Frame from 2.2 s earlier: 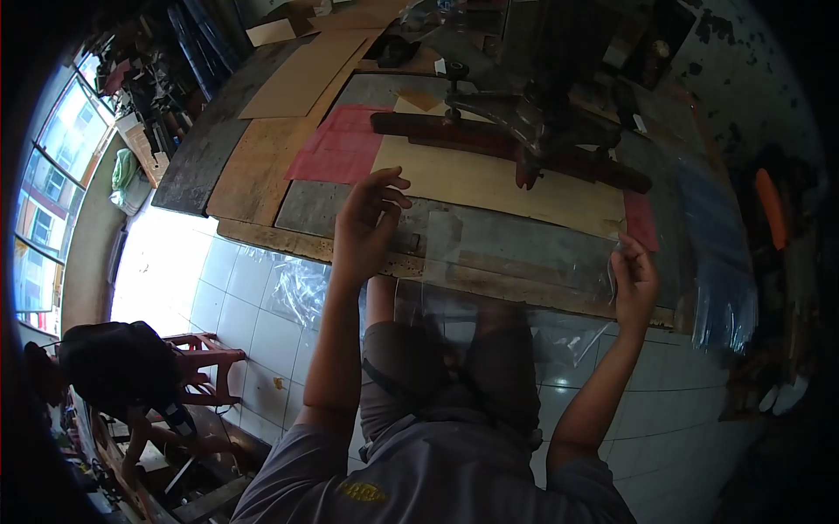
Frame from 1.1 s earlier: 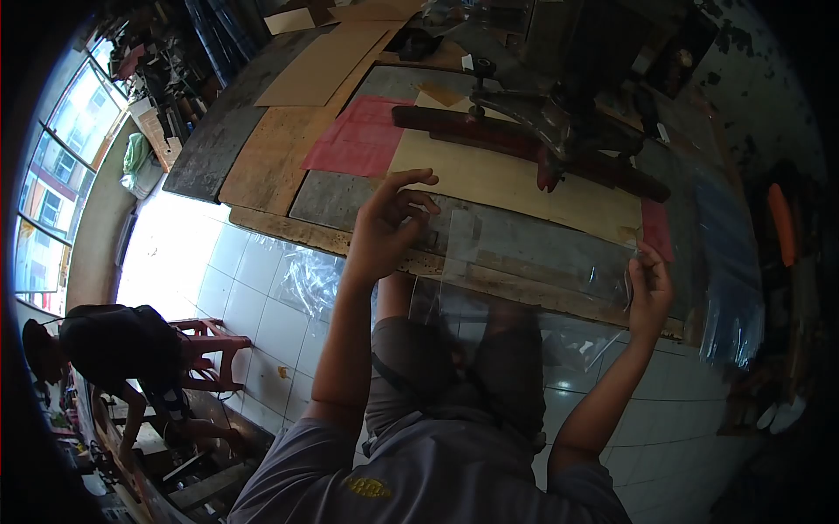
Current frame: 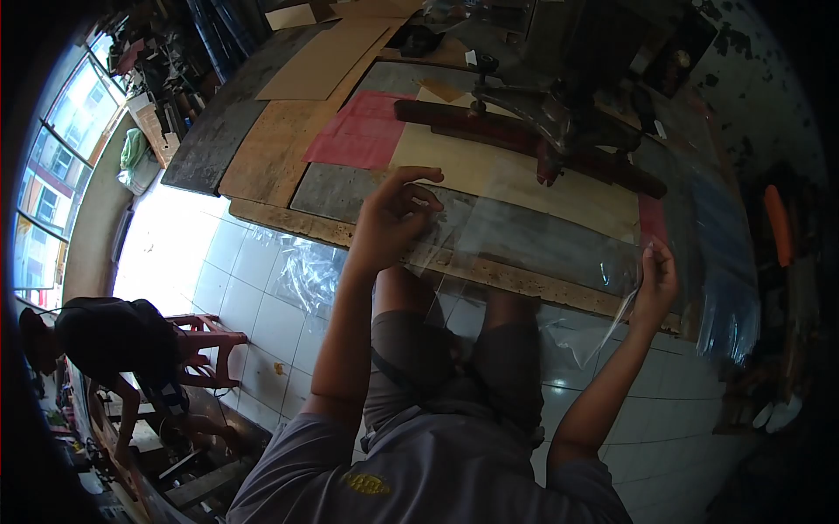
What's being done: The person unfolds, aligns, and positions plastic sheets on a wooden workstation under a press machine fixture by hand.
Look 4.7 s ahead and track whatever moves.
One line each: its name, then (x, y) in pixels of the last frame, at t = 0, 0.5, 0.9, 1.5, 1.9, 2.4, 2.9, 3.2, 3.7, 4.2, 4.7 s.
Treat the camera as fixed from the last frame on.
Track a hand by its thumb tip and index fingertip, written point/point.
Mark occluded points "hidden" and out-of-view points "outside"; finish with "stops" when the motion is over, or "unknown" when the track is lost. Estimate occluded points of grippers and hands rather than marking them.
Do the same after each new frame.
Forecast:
left hand: (422, 213)/(435, 173) (421, 215)/(439, 178) (417, 217)/(441, 186) (423, 215)/(441, 191) (488, 249)/(510, 228) (606, 324)/(639, 296) (602, 324)/(634, 303) stops

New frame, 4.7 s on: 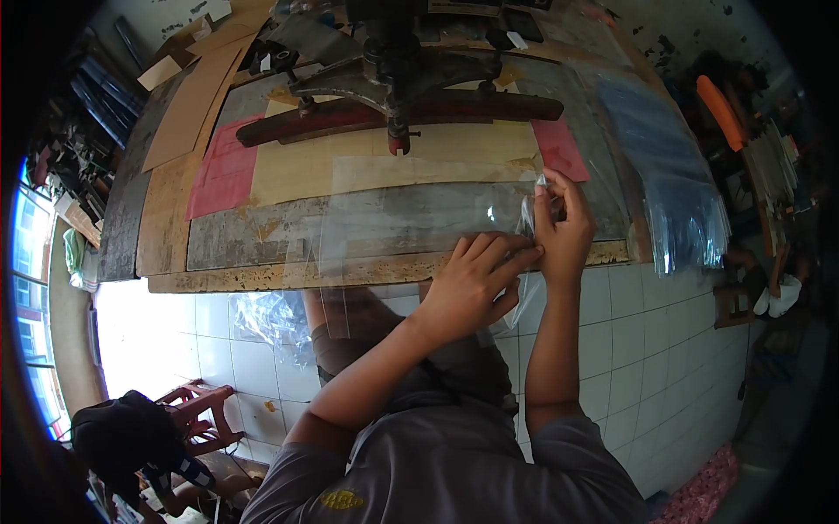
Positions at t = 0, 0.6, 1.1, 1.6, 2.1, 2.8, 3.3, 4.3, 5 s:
clear plastic bag: (425, 236) (423, 235) (424, 236) (424, 235) (423, 236) (428, 239) (435, 258) (368, 420) (474, 439)
left hand: (509, 284)/(539, 249) (508, 282)/(539, 247) (505, 283)/(541, 250) (503, 285)/(540, 252) (504, 283)/(541, 249) (504, 297)/(532, 256) (470, 412)/(446, 370) outside/(357, 511) (293, 408)/(386, 427)
right hand: (541, 189)/(548, 173) (541, 190)/(547, 172) (541, 191)/(546, 173) (540, 191)/(546, 173) (540, 191)/(545, 174) (552, 188)/(555, 173) (601, 215)/(599, 189) (542, 434)/(620, 321) (651, 445)/(686, 346)

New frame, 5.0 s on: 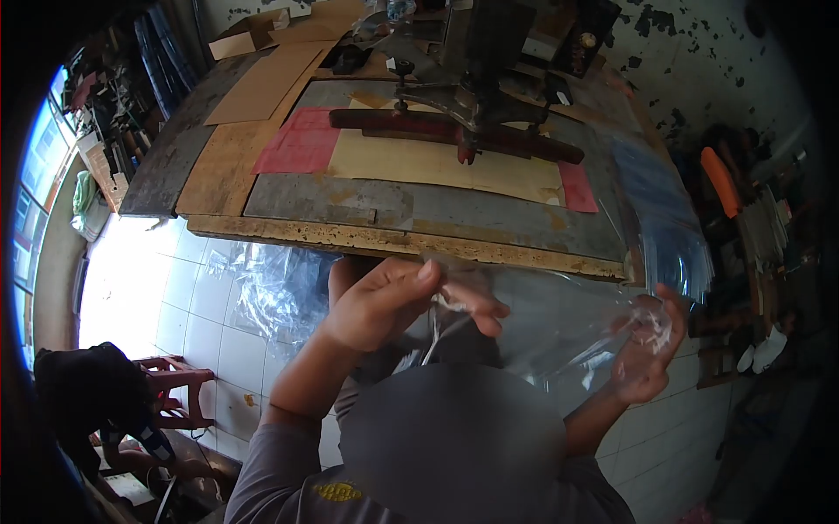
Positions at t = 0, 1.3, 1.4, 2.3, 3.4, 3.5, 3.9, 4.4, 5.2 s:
clear plastic bag: (537, 334) (469, 318) (470, 317) (529, 321) (531, 339) (531, 338) (531, 331) (516, 324) (507, 312)
left hand: (425, 268)/(486, 301) (435, 223)/(439, 271) (444, 224)/(447, 275) (517, 289)/(526, 283) (531, 309)/(545, 287) (531, 310)/(543, 286) (520, 304)/(518, 265) (462, 289)/(457, 275) (446, 294)/(436, 286)
right hand: (660, 370)/(672, 295) (524, 336)/(567, 281) (509, 346)/(554, 288) (586, 321)/(585, 279) (559, 290)/(561, 275) (560, 287)/(562, 274) (571, 278)/(571, 273) (591, 269)/(588, 270) (594, 264)/(591, 264)

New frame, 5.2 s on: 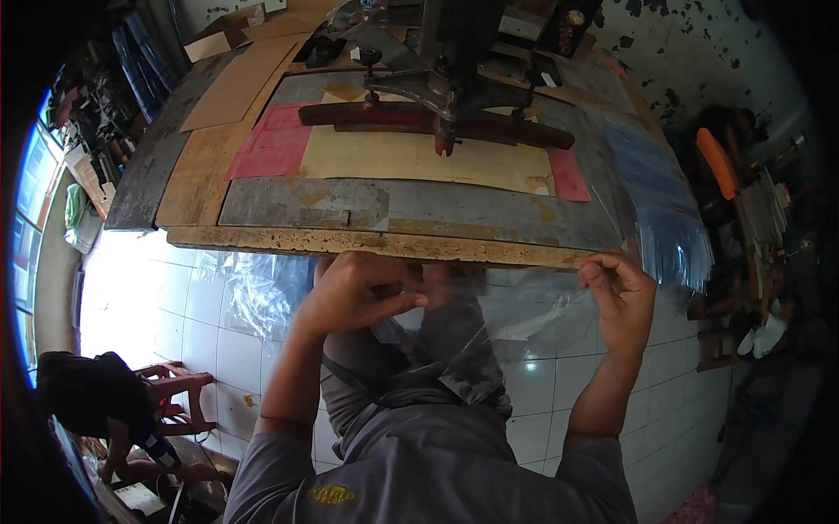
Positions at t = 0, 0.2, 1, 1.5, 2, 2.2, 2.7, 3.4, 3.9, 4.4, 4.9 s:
clear plastic bag: (488, 321) (483, 312) (478, 292) (484, 290) (455, 276) (444, 272) (442, 251) (441, 249) (442, 254) (437, 257) (440, 262)
left hand: (422, 303)/(411, 294) (398, 276)/(392, 270) (399, 257)/(387, 248) (399, 237)/(388, 208) (369, 204)/(368, 174) (363, 208)/(364, 183) (361, 210)/(363, 190) stops
right hand: (585, 266)/(582, 264) (596, 251)/(588, 249) (599, 220)/(593, 222) (614, 219)/(606, 214) (569, 206)/(564, 195) (545, 206)/(542, 195) (546, 212)/(544, 205) (551, 214)/(549, 203) stops

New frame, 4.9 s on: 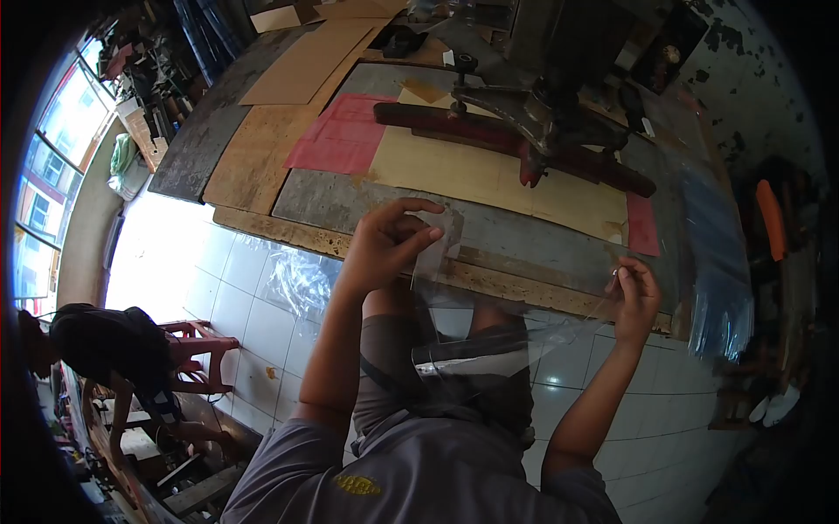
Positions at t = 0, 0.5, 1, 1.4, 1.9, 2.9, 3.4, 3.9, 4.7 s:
clear plastic bag: (506, 304) (510, 290) (517, 276) (514, 264) (519, 255) (523, 243) (519, 242) stops
left hand: (436, 232)/(434, 211) (439, 214)/(432, 189) (448, 168)/(447, 161) (445, 167)/(452, 159) (439, 167)/(453, 157) (451, 154)/(456, 145) (450, 155)/(455, 146) (450, 153)/(451, 146) (444, 155)/(450, 147)
right hand: (625, 269)/(621, 259) (620, 250)/(619, 242) (606, 208)/(602, 204) (607, 210)/(600, 199) (606, 211)/(599, 197) (605, 202)/(602, 189) (610, 201)/(605, 187) stops

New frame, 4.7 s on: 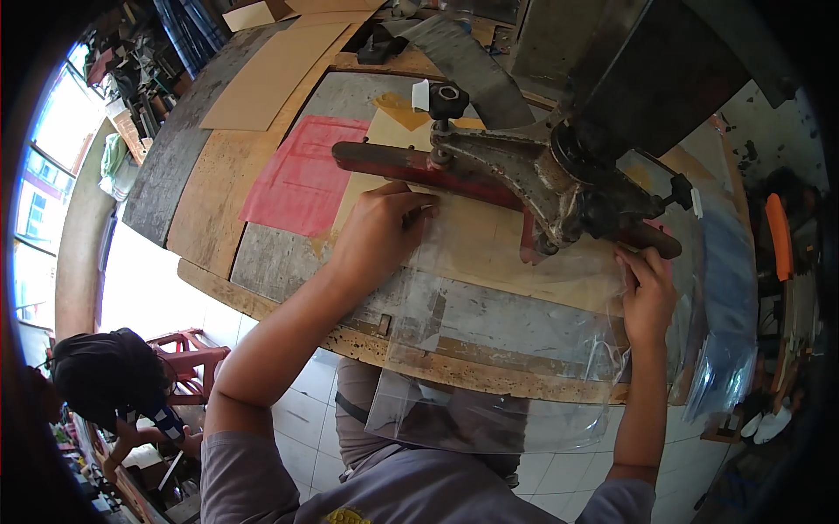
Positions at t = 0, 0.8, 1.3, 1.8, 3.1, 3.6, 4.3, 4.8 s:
clear plastic bag: (505, 330) (507, 320) (515, 326) (519, 328) (512, 331) (511, 334) (525, 377) (525, 377)
right hand: (624, 263)/(622, 249) (625, 270)/(624, 256) (639, 356)/(648, 337) (636, 365)/(648, 348) (644, 351)/(660, 334) (645, 358)/(651, 346) (464, 519)/outside (443, 503)/(449, 501)

